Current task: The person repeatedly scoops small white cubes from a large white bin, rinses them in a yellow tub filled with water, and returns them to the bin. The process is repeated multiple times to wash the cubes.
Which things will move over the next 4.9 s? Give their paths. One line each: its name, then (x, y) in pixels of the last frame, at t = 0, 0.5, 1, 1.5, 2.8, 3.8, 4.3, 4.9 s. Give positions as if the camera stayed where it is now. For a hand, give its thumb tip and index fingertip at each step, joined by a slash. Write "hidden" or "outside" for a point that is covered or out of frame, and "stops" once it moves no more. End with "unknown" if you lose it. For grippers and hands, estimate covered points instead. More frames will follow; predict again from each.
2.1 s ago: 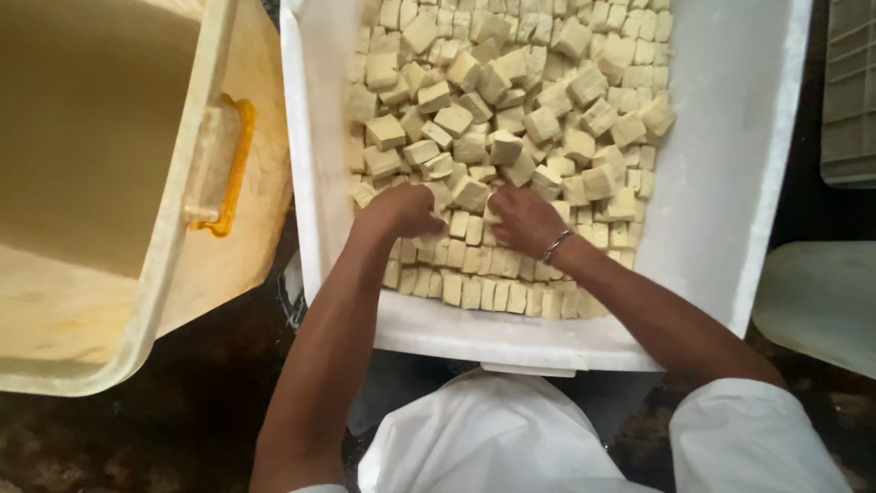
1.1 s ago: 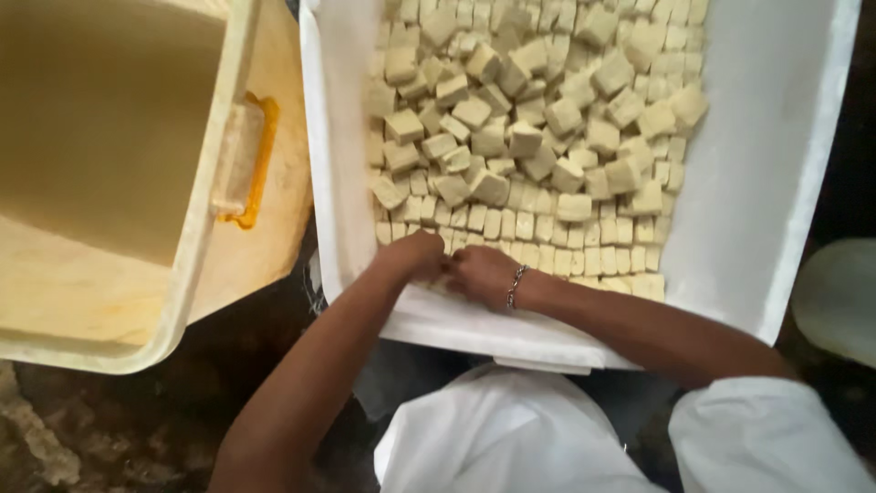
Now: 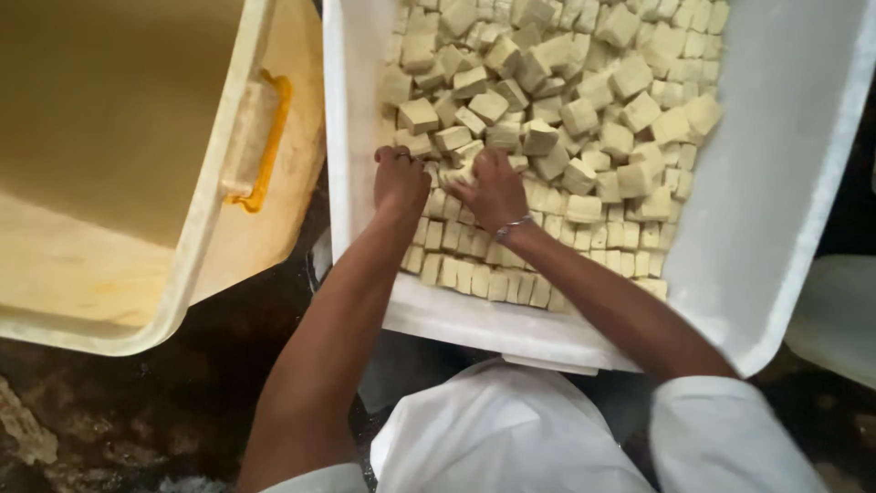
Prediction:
white tofu cube: (482, 170) (497, 177) (435, 162) hidden hidden hidden hidden hidden
white tofu cube: (400, 159) (446, 163) (419, 156) hidden hidden hidden hidden hidden
white tofu cube: (583, 208) (583, 208) (583, 208) (583, 208) hidden (615, 182) (716, 202) hidden
white tofu cube: hidden hidden hidden hidden hidden (502, 146) (585, 114) (724, 207)
left hand: (415, 199)/(416, 184) (444, 171)/(441, 143) (403, 123)/(432, 137) (327, 111)/(341, 110) (461, 108)/(460, 91) (497, 150)/(475, 101) (601, 129)/(584, 110) (748, 245)/(715, 212)
right hand: (450, 195)/(479, 184) (481, 183)/(506, 166) (439, 166)/(459, 115) (398, 296)/(378, 263) (569, 119)/(560, 94) (605, 203)/(602, 179) (716, 230)/(709, 213) (745, 247)/(740, 230)

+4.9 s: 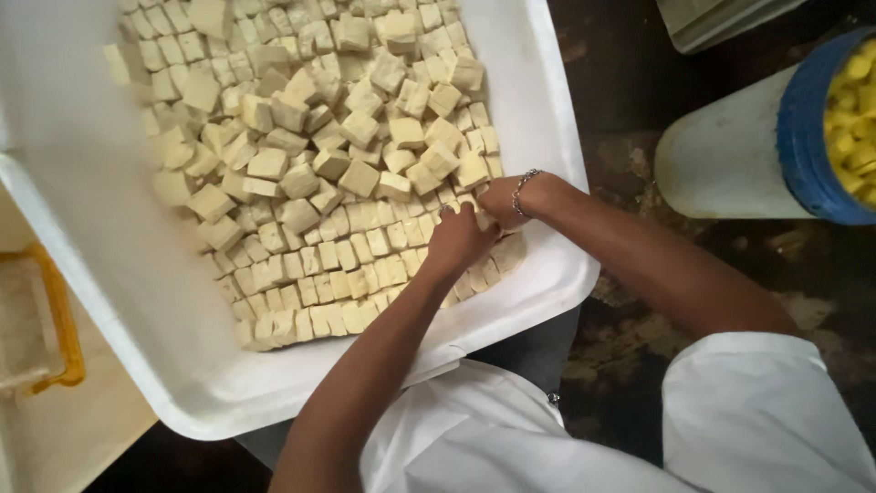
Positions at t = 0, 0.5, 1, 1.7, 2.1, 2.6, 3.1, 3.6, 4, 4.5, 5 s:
white tofu cube: (467, 208) (472, 241) (472, 247) hidden hidden hidden hidden hidden hidden hidden hidden
white tofu cube: (472, 170) (472, 170) (472, 170) (456, 150) (461, 157) (453, 155) (440, 122) (430, 125) (362, 133) (344, 172) (380, 201)
white tofu cube: (394, 185) (394, 185) (394, 185) (394, 185) (394, 185) (394, 185) (405, 221) (365, 220) (315, 184) (319, 190) (323, 196)
left hand: (497, 227)/(467, 212) (472, 258)/(467, 239) (462, 260)/(458, 247) (459, 251)/(452, 245) (446, 242)/(445, 239) (415, 216)/(416, 197) (418, 242)/(403, 228) (363, 234)/(348, 227) (323, 208)/(301, 204) (317, 208)/(293, 193) (317, 216)/(307, 191)
right hand: (503, 226)/(498, 212) (497, 249)/(490, 230) (500, 245)/(490, 239) (446, 193)/(457, 162) (468, 172)/(480, 153) (455, 158)/(475, 141) (440, 129)/(460, 108) (431, 121)/(450, 103) (354, 148)/(357, 118) (352, 225)/(345, 192) (397, 232)/(379, 189)

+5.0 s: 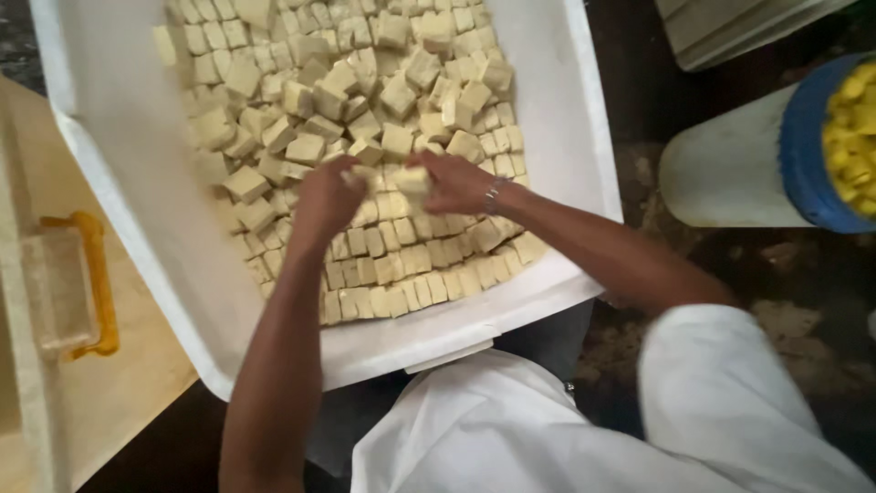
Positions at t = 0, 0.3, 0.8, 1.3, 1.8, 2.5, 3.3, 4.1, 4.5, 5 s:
white tofu cube: (413, 182) (433, 257) (450, 284) (453, 280) (460, 275) hidden hidden hidden hidden hidden
white tofu cube: (361, 178) (419, 256) (438, 277) (437, 290) hidden hidden hidden hidden hidden hidden
white tofu cube: hidden (446, 204) (446, 204) (446, 204) (446, 204) (443, 188) (389, 186) (382, 241) (397, 281) (403, 281)
white tofu cube: (346, 188) (346, 188) (346, 188) (346, 188) (346, 188) (351, 224) (353, 214) (342, 203) (383, 282) (389, 283)
left hand: (359, 187)/(350, 165) (408, 251)/(408, 238) (439, 287)/(427, 283) (436, 308)/(423, 280) (441, 285)/(420, 277) (350, 235)/(330, 215) (352, 204)/(348, 196) (350, 199)/(352, 205) (380, 280)/(391, 276) (392, 291)/(389, 279)
right hand: (430, 208)/(414, 168) (463, 280)/(430, 275) (461, 281)/(434, 280) (474, 288)/(459, 268) (467, 175)/(464, 167) (439, 213)/(455, 170) (384, 208)/(395, 173) (403, 256)/(378, 221) (404, 298)/(387, 299) (417, 290)/(410, 271)

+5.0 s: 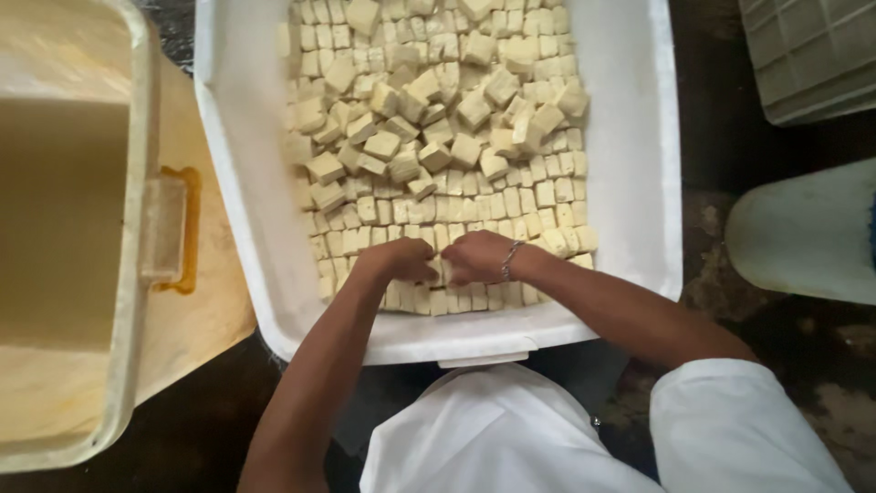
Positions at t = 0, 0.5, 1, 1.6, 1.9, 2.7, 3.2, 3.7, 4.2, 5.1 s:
white tofu cube: (494, 163) (494, 163) (511, 179) (395, 131) (368, 151) (356, 130) (348, 142) (380, 281) (401, 295) hidden
white tofu cube: (327, 194) (327, 194) (345, 167) (319, 164) (316, 170) (322, 178) (339, 150) hidden hidden hidden
left hand: (430, 278)/(430, 265) (438, 271)/(414, 257) (344, 163)/(342, 159) (344, 172)/(321, 169) (342, 173)/(315, 172) (336, 170)/(330, 144) (332, 118)/(366, 112) (369, 237)/(375, 241) (398, 271)/(398, 273) (385, 329)/(389, 326)
right hand: (455, 282)/(452, 263) (510, 159)/(520, 133) (517, 155)/(537, 133) (409, 143)/(412, 118) (379, 166)/(382, 137) (382, 143)/(391, 102) (367, 156)/(370, 95) (410, 293)/(379, 268) (420, 288)/(403, 272) (402, 293)/(410, 283)

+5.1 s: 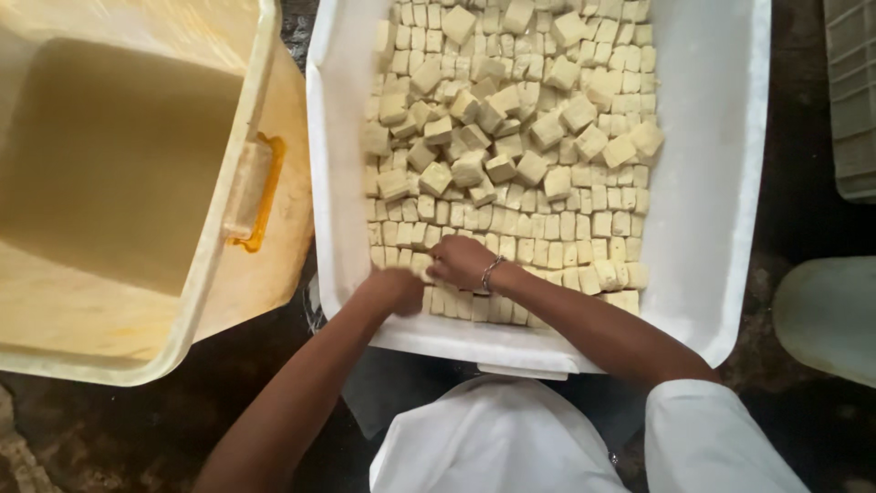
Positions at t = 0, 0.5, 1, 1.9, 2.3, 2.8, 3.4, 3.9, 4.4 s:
white tofu cube: (480, 190) (467, 192) (454, 193) (401, 185) (410, 216) (374, 186) (370, 195) (379, 269) hidden
left hand: (405, 298)/(408, 297) (408, 267)/(410, 264) (335, 196)/(337, 179) (303, 211)/(307, 206) (306, 207)/(310, 200) (306, 209)/(312, 202) (309, 207)/(313, 201) (315, 202)/(321, 196) (327, 201)/(331, 193)
right hand: (432, 267)/(440, 261) (465, 182)/(452, 164) (449, 206)/(452, 173) (407, 205)/(413, 175) (427, 232)/(411, 209) (368, 206)/(383, 170) (376, 223)/(385, 179) (403, 287)/(375, 267) (395, 305)/(392, 279)

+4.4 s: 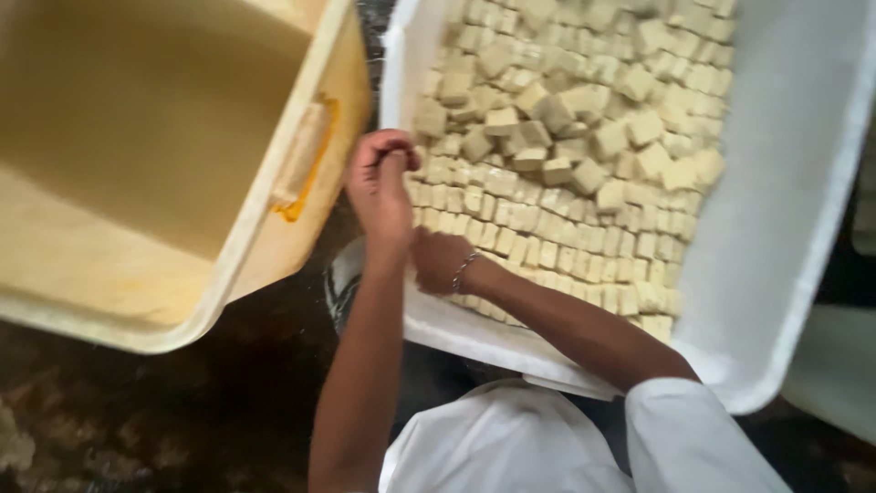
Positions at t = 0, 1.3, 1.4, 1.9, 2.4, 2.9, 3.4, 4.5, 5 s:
white tofu cube: (610, 194) (625, 164) (627, 164) (671, 156) (645, 265) (634, 271) (623, 280) hidden hidden
white tofu cube: hidden (600, 157) (600, 157) (570, 169) (593, 176) (619, 269) (615, 273) hidden hidden
white tofu cube: hidden (789, 208) (789, 208) (789, 208) (789, 208) (789, 208) (789, 208) (807, 134) (791, 34)
left hand: (396, 153)/(403, 145) (499, 198)/(472, 190) (496, 194)/(476, 183) (564, 175)/(564, 155) (599, 200)/(612, 188) (626, 277)/(627, 268) (619, 289)/(622, 271) (631, 318)/(644, 275) (649, 312)/(647, 272)
right hand: (427, 275)/(427, 247) (615, 176)/(633, 158) (630, 166)/(648, 155) (660, 179)/(685, 149) (642, 297)/(631, 278) (643, 302)/(643, 268) (638, 308)/(638, 293) (709, 156)/(741, 139) (684, 73)/(738, 41)

